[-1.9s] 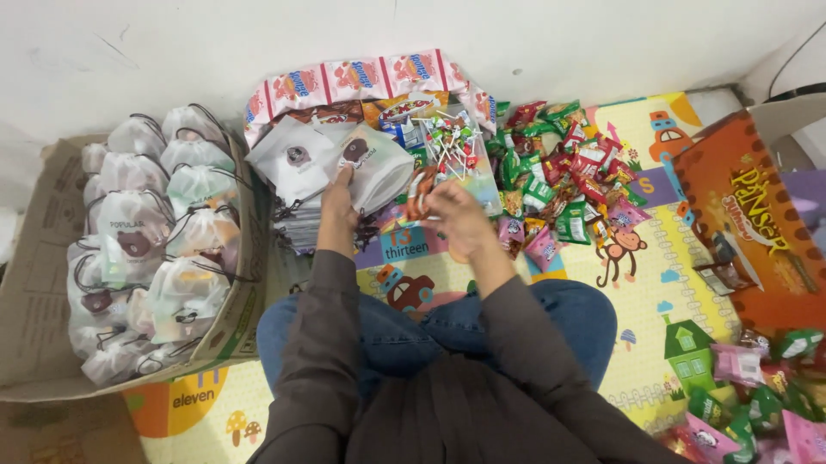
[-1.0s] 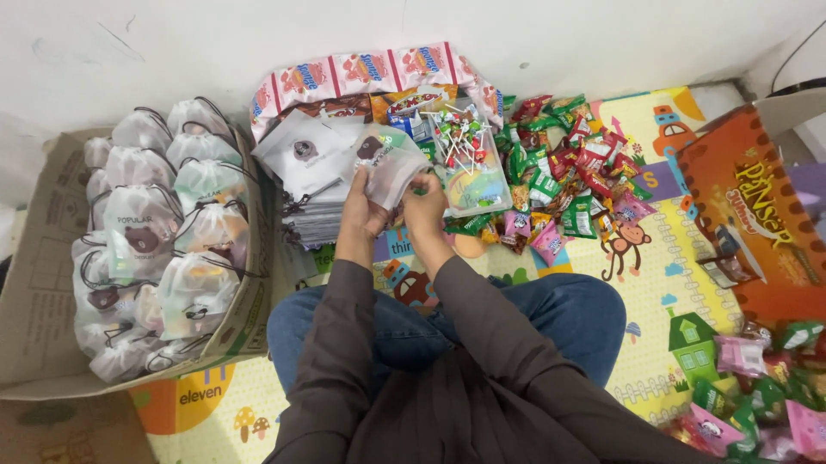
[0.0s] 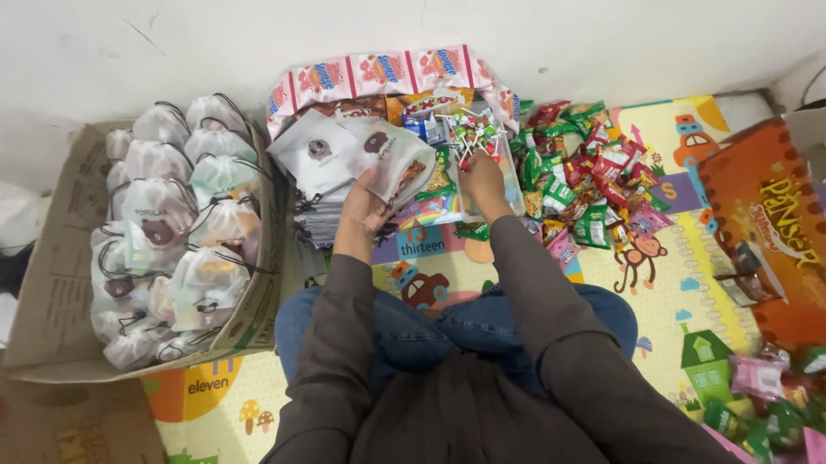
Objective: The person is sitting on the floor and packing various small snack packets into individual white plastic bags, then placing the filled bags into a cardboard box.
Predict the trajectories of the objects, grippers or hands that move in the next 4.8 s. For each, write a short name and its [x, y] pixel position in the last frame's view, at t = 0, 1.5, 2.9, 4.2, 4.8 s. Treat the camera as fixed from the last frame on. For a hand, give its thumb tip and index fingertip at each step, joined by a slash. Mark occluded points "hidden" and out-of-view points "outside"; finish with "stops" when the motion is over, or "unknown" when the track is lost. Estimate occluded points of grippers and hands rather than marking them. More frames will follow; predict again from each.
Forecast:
frosted drawstring bag with large brown bear print: [391, 160] [361, 170] [353, 163] [331, 133] [356, 161]
left hand: [370, 163]/[386, 169] [364, 193]/[332, 193] [339, 210]/[340, 209] [322, 134]/[319, 104] [351, 161]/[340, 150]
right hand: [460, 174]/[467, 167] [403, 207]/[380, 178] [419, 165]/[418, 174] [381, 162]/[398, 115] [371, 169]/[382, 153]

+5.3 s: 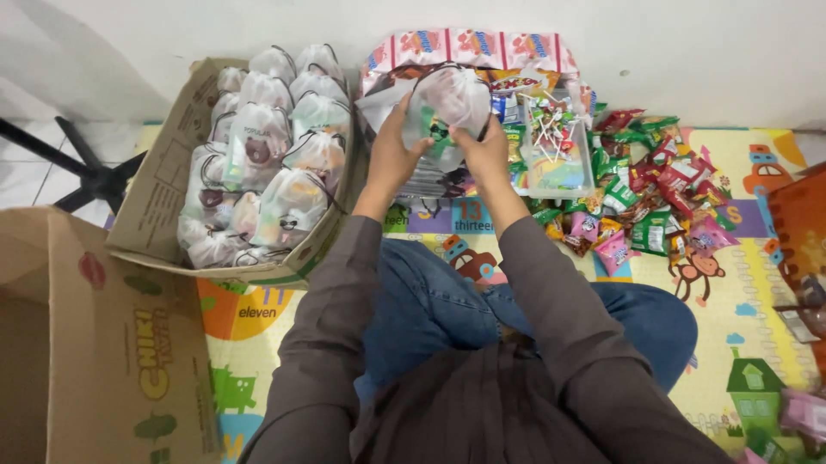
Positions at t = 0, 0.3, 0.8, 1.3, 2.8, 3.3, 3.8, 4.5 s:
frosted drawstring bag with large brown bear print: [447, 113] [385, 108] [223, 127] [230, 152] [261, 152] stops
frosted drawstring bag with small round cartoon print: [379, 108] [379, 108] [379, 108] [379, 108] [431, 141] [434, 125] stops
left hand: [431, 140]/[407, 91] [369, 143]/[350, 90] [216, 163]/[176, 109] [244, 167]/[188, 141] [418, 162]/[420, 159] [426, 159]/[433, 143] [436, 157]/[433, 141] [429, 149]/[432, 138]
right hand: [445, 128]/[470, 111] [398, 133]/[406, 109] [255, 157]/[269, 121] [317, 169]/[316, 134] [458, 178]/[467, 171] [463, 191]/[468, 168] [484, 180]/[490, 164] [487, 183]/[495, 165]

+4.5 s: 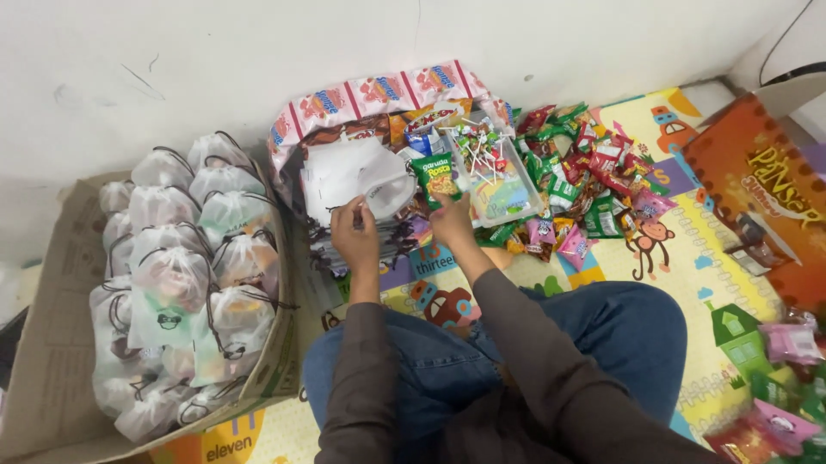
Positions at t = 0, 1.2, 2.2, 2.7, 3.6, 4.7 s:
frosted drawstring bag with small round cartoon print: [365, 178] [365, 173] [379, 158] [365, 169] [374, 184] [371, 185]
green Garuda Rosta snack packet: [438, 179] [404, 207] [393, 179] [374, 183] [369, 173] [362, 173]
left hand: [362, 206]/[362, 196] [371, 199]/[371, 190] [386, 200]/[390, 197] [370, 195]/[358, 189] [370, 215]/[364, 201] [340, 193]/[364, 193]
right hand: [431, 214]/[432, 193] [411, 234]/[407, 232] [410, 208]/[403, 195] [403, 208]/[401, 194] [401, 227]/[390, 217] [439, 139]/[431, 118]

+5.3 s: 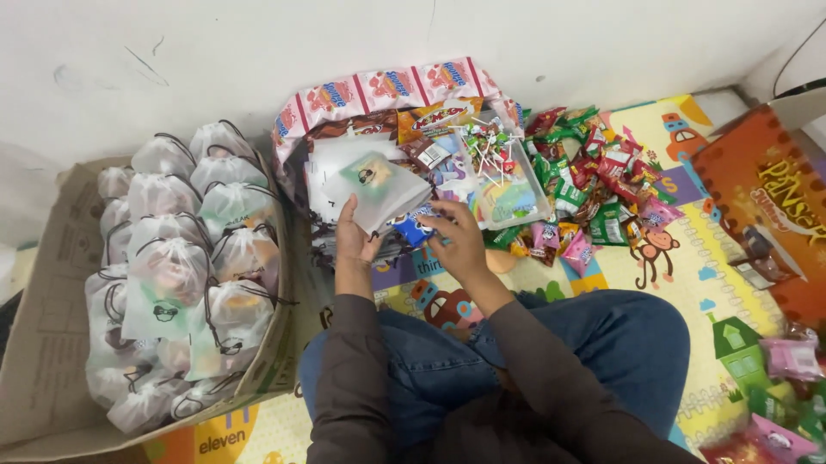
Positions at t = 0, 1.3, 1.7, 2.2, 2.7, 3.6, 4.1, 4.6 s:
frosted drawstring bag with small round cartoon print: [376, 187] [388, 186] [369, 181] [386, 183] [389, 178] [403, 171] [415, 175] [420, 178]
green Garuda Rosta snack packet: [368, 175] [379, 168] [358, 165] [372, 159] [383, 154] [399, 146] [410, 159] hidden
small blue snack packet: [413, 227] [370, 194] [351, 187] [372, 186] [384, 176] [393, 174] hidden hidden
red-orange snack packet: hidden hidden hidden hidden hidden [577, 172] [581, 162] [476, 177]
left hand: [349, 196]/[369, 194] [382, 190]/[377, 201] [344, 195]/[367, 194] [370, 191]/[368, 206] [373, 185]/[321, 177] [511, 201]/[518, 184] [447, 210]/[437, 191] [429, 185]/[419, 179]
right hand: [434, 231]/[417, 215] [404, 240]/[395, 217] [396, 234]/[384, 227] [412, 251]/[395, 238] [450, 227]/[435, 215] [583, 199]/[578, 186] [593, 177]/[601, 164] [486, 195]/[490, 179]

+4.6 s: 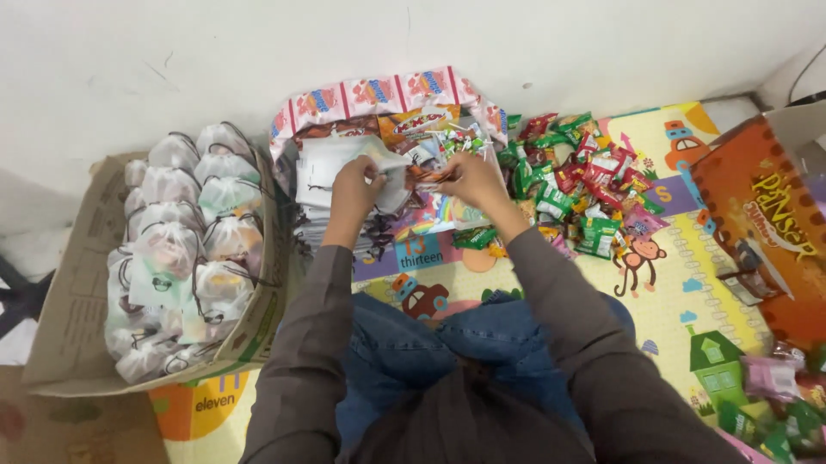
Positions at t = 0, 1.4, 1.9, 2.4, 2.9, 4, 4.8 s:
frosted drawstring bag with small round cartoon print: [374, 174] [376, 173] [374, 171] [377, 170] [359, 170] [358, 182] [348, 177]
red-orange snack packet: [431, 175] [384, 186] hidden hidden hidden hidden hidden
green lollipop with white stick: hidden hidden [437, 169] [394, 195] hidden hidden hidden
left hand: [383, 181]/[374, 174] [384, 184]/[380, 182] [374, 172]/[372, 170] [378, 170]/[374, 169] [356, 189]/[351, 182] [333, 227]/[337, 221] [337, 212]/[338, 199]
right hand: [438, 193]/[446, 177] [458, 178]/[462, 181] [451, 195]/[439, 197] [409, 216]/[418, 228] [385, 200]/[383, 199] [413, 178]/[411, 173] [366, 196]/[375, 168]

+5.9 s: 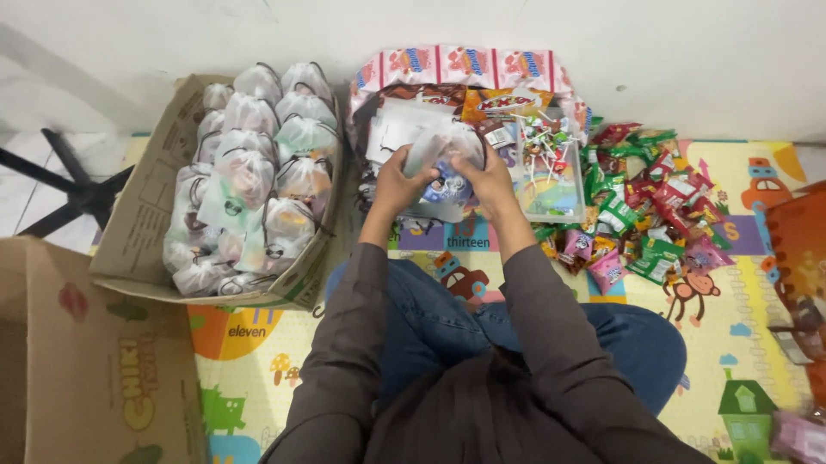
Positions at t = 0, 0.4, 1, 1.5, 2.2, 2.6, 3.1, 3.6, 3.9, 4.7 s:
frosted drawstring bag with small round cartoon print: [443, 170] [374, 169] [233, 234] [241, 232] [226, 245] stops
frosted drawstring bag with round bear logo: [399, 130] [399, 130] [399, 130] [399, 130] [409, 128] [409, 128] [425, 116] [433, 135] [431, 139] [468, 145]
left hand: [444, 174]/[423, 148] [361, 170]/[336, 151] [207, 237]/[183, 214] [215, 238]/[175, 214] [419, 186]/[414, 171] [413, 164]/[365, 145] [410, 151]/[394, 161] [436, 179]/[391, 139] [430, 189]/[434, 163] [628, 184]/[644, 173]
right hand: [447, 159]/[466, 135] [385, 166]/[398, 157] [247, 249]/[251, 208] [306, 234]/[295, 199] [429, 175]/[427, 161] [442, 112]/[436, 108] [437, 150]/[437, 131] [476, 151]/[469, 143] [452, 184]/[451, 177] [639, 202]/[641, 193]

